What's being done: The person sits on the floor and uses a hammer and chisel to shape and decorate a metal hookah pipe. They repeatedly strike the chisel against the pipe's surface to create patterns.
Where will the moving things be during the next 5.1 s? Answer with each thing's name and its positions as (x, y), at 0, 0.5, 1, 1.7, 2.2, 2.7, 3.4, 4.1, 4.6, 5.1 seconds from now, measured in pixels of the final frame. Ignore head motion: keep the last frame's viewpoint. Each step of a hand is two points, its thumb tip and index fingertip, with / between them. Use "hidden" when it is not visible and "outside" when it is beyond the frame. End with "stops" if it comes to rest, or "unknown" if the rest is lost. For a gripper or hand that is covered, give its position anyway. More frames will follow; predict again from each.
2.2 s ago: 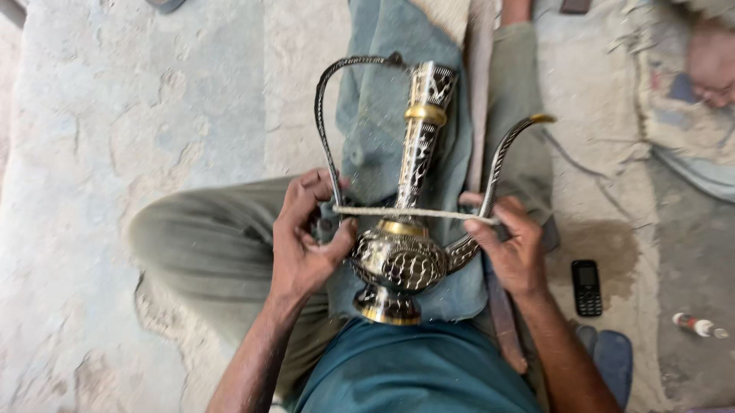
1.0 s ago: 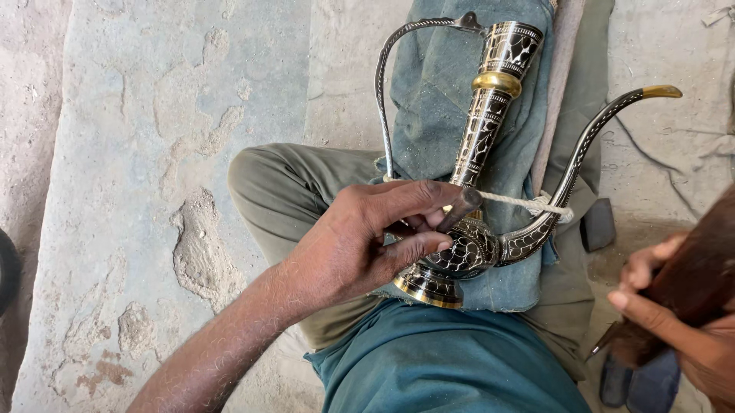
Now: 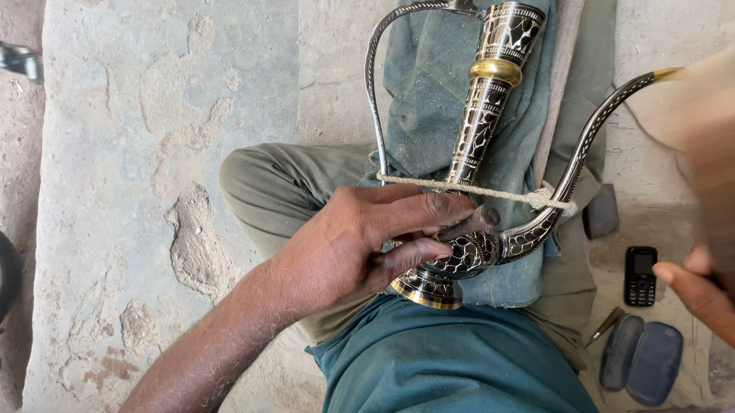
small steel chisel: (469, 225) (456, 217) (457, 216) (452, 219) (457, 219) (456, 216) (363, 148) (459, 173) (496, 192) (493, 188)
dark wooden mallet stick: (710, 172) (642, 208) (678, 174) (630, 215) outside (666, 192) (686, 188) outside (644, 168) (692, 134)
left hand: (451, 252)/(473, 205) (443, 247)/(465, 193) (439, 243)/(460, 193) (441, 250)/(465, 192) (437, 253)/(460, 194) (438, 250)/(460, 192) (368, 201)/(369, 172) (447, 216)/(460, 162) (474, 227)/(508, 163) (477, 224)/(506, 158)
right hand: (649, 260)/(654, 224) (635, 241)/(643, 231) (646, 244)/(653, 246) (671, 232)/(675, 234) (670, 238)/(674, 234) (655, 245)/(658, 236) (512, 217)/(530, 193) (632, 256)/(658, 212) (650, 235)/(660, 192) (661, 228)/(681, 187)

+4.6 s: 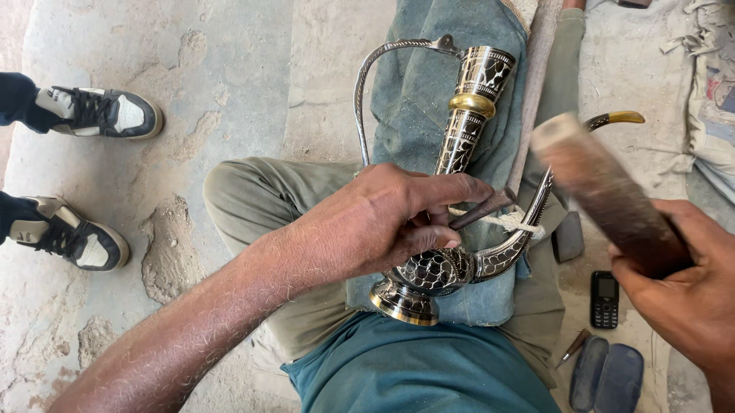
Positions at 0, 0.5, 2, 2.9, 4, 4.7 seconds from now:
small steel chisel: (480, 210) (478, 206) (469, 200) (463, 208) (446, 200) (467, 207)
dark wooden mallet stick: (609, 197) (649, 170) (664, 233) (648, 239) (642, 280) (605, 201)
left hand: (459, 242)/(491, 185) (462, 239)/(490, 179) (446, 238)/(473, 180) (443, 242)/(468, 184) (432, 245)/(445, 195) (452, 245)/(464, 197)
right hand: (614, 259)/(623, 220) (624, 253)/(641, 217) (611, 248)/(632, 214) (601, 238)/(614, 195) (614, 244)/(626, 244) (606, 238)/(601, 226)

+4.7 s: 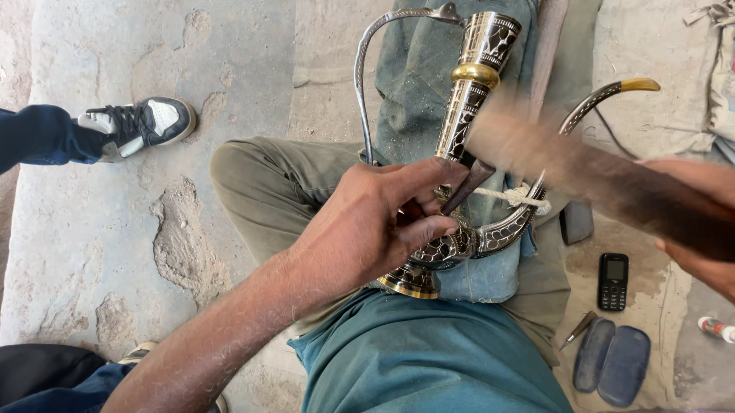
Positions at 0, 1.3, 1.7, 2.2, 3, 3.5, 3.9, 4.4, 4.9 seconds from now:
small steel chisel: (466, 188) (469, 193) (491, 181) (495, 186) (493, 196) (500, 179) (505, 176) (499, 182) (493, 190)
dark wooden mallet stick: (614, 186) (732, 143) (666, 231) (655, 173) (659, 206) outside outside (670, 184) outside
left hand: (450, 228)/(463, 178) (451, 226)/(473, 172) (477, 222)/(502, 159) (471, 225)/(501, 167) (473, 230)/(512, 176) (479, 214)/(502, 157) (479, 214)/(508, 154) (478, 218)/(513, 158) (467, 222)/(504, 174)
right hand: (613, 224)/(609, 212) (635, 243)/(654, 216) (540, 232)/(585, 191) (651, 225)/(663, 192) (666, 251)/(683, 215) (652, 246)/(702, 203) (703, 269)/(713, 200) (667, 264)/(691, 194) (668, 256)/(707, 193)

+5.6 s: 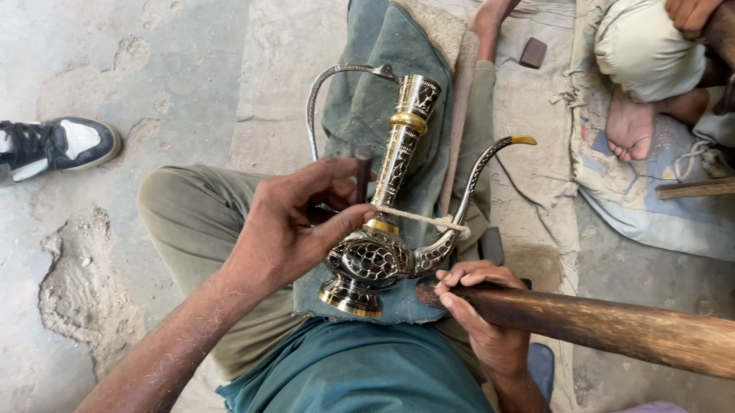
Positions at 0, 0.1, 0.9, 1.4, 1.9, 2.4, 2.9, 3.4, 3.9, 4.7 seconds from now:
small steel chisel: (362, 178) (372, 183) (418, 240) (418, 243) (417, 242) (417, 243) (417, 243) (415, 242) (414, 242) (392, 226)
dark wooden mallet stick: (597, 325) (592, 327) (569, 229) (532, 249) (567, 240) (566, 241) (539, 260) (588, 232) (602, 263) (557, 283)
left hand: (367, 218)/(364, 173) (374, 225)/(373, 175) (403, 262)/(424, 217) (400, 265)/(425, 220) (398, 268)/(425, 220) (400, 271)/(426, 223) (402, 270)/(428, 223) (399, 267)/(424, 223) (397, 267)/(423, 222) (382, 260)/(391, 220)
right hand: (449, 300)/(468, 282) (448, 300)/(469, 282) (532, 303)/(541, 266) (551, 288)/(558, 247) (547, 296)/(541, 254) (543, 289)/(545, 245) (553, 291)/(554, 254) (557, 291)/(558, 262) (557, 295)/(566, 257) (519, 270)/(542, 245)

